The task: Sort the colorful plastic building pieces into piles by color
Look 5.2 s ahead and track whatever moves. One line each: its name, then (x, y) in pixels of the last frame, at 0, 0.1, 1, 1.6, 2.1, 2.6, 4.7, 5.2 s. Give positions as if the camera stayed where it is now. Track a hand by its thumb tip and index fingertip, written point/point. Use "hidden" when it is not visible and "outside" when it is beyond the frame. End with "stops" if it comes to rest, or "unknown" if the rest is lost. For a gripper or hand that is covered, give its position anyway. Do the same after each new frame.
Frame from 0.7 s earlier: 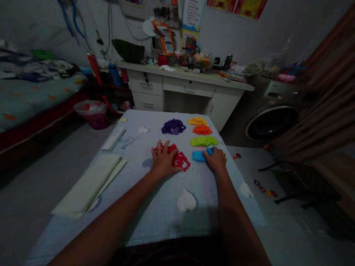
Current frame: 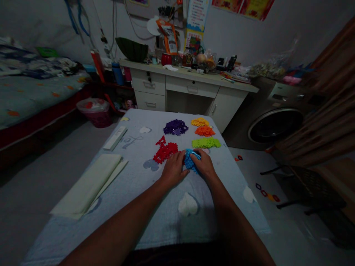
blue plastic building pieces: (191, 160) (190, 160) (176, 150) (176, 150) (176, 150) (176, 150) (176, 150) hidden
lime green plastic building pieces: (206, 143) (206, 143) (206, 143) (200, 145) (184, 150) (170, 154) (166, 159) (166, 159)
orange plastic building pieces: (205, 131) (205, 131) (205, 131) (205, 131) (205, 131) (205, 131) hidden (165, 140)
left hand: (188, 171)/(186, 151) (187, 169)/(186, 151) (157, 146)/(156, 139) (174, 161)/(171, 147) (177, 163)/(171, 145) (162, 149)/(162, 144) (167, 154)/(163, 145) (165, 149)/(158, 136)
right hand: (191, 154)/(192, 151) (189, 153)/(189, 150) (190, 142)/(187, 139) (203, 139)/(210, 138) (185, 140)/(186, 139) (176, 142)/(173, 138) unknown

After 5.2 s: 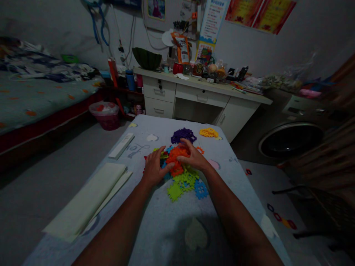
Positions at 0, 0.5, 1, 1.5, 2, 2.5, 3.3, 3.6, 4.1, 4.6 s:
orange plastic building pieces: (177, 159) (181, 172) stops
purple plastic building pieces: (184, 136) (182, 136) (180, 137) (177, 138) (171, 146) (171, 148) (167, 156) (172, 154) stops
left hand: (172, 162)/(166, 147) (164, 159)/(164, 154) (166, 158)/(161, 153) (161, 153)/(160, 150) (161, 153)/(158, 147) (162, 155)/(159, 148) (159, 153)/(159, 148) (166, 159)/(164, 151) (159, 155)/(158, 154) (162, 155)/(160, 149)
right hand: (178, 157)/(180, 142) (184, 133)/(191, 126) unknown

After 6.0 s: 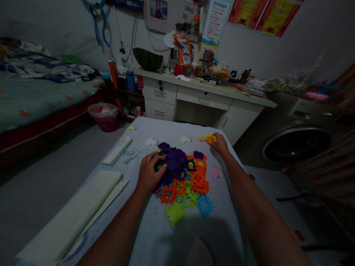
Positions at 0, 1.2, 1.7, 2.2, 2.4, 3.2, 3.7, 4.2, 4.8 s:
yellow plastic building pieces: (209, 138) (179, 156) (179, 156) (179, 158) (179, 159) (170, 170) hidden hidden hidden
left hand: (165, 164)/(164, 160) (167, 165)/(165, 160) (167, 165)/(165, 160) (167, 165)/(166, 160) (167, 165)/(166, 160) (163, 166)/(164, 158) (164, 171)/(169, 166) (175, 203)/(169, 170) (172, 188)/(168, 166)
right hand: (210, 142)/(211, 137) (207, 138)/(213, 134) (197, 143)/(198, 137) unknown

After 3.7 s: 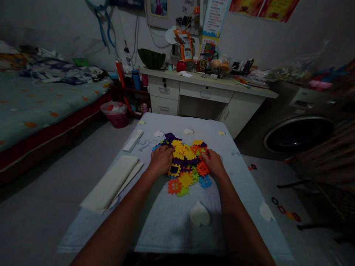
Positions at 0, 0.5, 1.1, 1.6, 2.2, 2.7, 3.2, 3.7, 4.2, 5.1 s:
heap of multicolored building pieces: (185, 163) (183, 163) (182, 160) (175, 159) (176, 162) (178, 163) (178, 164) (180, 165) (178, 163) (182, 166)
left hand: (171, 155)/(175, 152) (181, 179)/(175, 155) (178, 168)/(174, 151) (168, 162)/(153, 145) (174, 166)/(162, 147) (175, 167)/(170, 151) (164, 158)/(157, 148) (170, 167)/(169, 152) (177, 169)/(170, 150) (176, 156)/(174, 144)
right hand: (202, 154)/(204, 151) (198, 155)/(198, 152) (193, 156)/(191, 153) (186, 152)/(187, 144) (172, 145)/(176, 139) (178, 158)/(174, 152) (190, 152)/(187, 146) (205, 153)/(205, 152) (189, 161)/(190, 151) (203, 153)/(204, 148)

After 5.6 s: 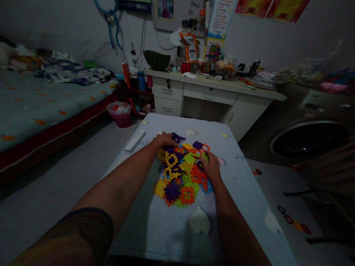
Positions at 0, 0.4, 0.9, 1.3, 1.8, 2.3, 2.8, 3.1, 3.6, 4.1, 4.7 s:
heap of multicolored building pieces: (183, 168) (183, 169) (182, 169) (182, 169) (183, 166) (186, 165) (183, 163) (183, 162) (183, 163) (178, 162) (177, 162)
orange square building piece: (187, 195) (187, 195) (187, 195) (187, 195) (187, 195) (187, 195) (191, 194) (169, 230) (169, 230) (169, 230) (166, 227)
left hand: (179, 146)/(173, 135) (179, 149)/(186, 139) (187, 185)/(188, 152) (171, 199)/(171, 161) (175, 175)/(184, 153) (174, 172)/(183, 154) (190, 207)/(190, 171) (179, 182)/(184, 165) (163, 163)/(168, 152) (170, 197)/(171, 190) (171, 224)/(169, 211)
right hand: (201, 157)/(204, 151) (201, 157)/(203, 152) (203, 157)/(203, 153) (198, 159)/(199, 153) (190, 164)/(191, 152) (206, 160)/(203, 155) (195, 162)/(200, 151) (195, 164)/(196, 154) (200, 158)/(201, 150) (195, 160)/(195, 151) (198, 160)/(197, 153)

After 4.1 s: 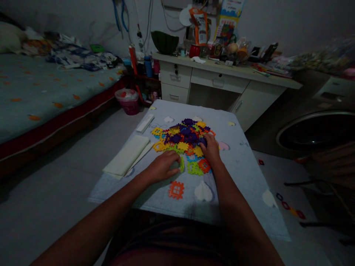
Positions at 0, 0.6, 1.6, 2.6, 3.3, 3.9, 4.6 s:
orange square building piece: (176, 190) (176, 190) (183, 150) (186, 147) hidden hidden hidden
left hand: (178, 171)/(179, 165) (179, 192)/(176, 183) (181, 152)/(181, 146) (186, 156)/(183, 133) (182, 140)/(174, 123) (180, 143)/(170, 126) (183, 144)/(181, 125)
right hand: (201, 143)/(201, 135) (203, 143)/(203, 137) (203, 143)/(205, 135) (197, 142)/(203, 133) (191, 128)/(189, 121) (186, 125)/(193, 120) (190, 137)/(183, 126)

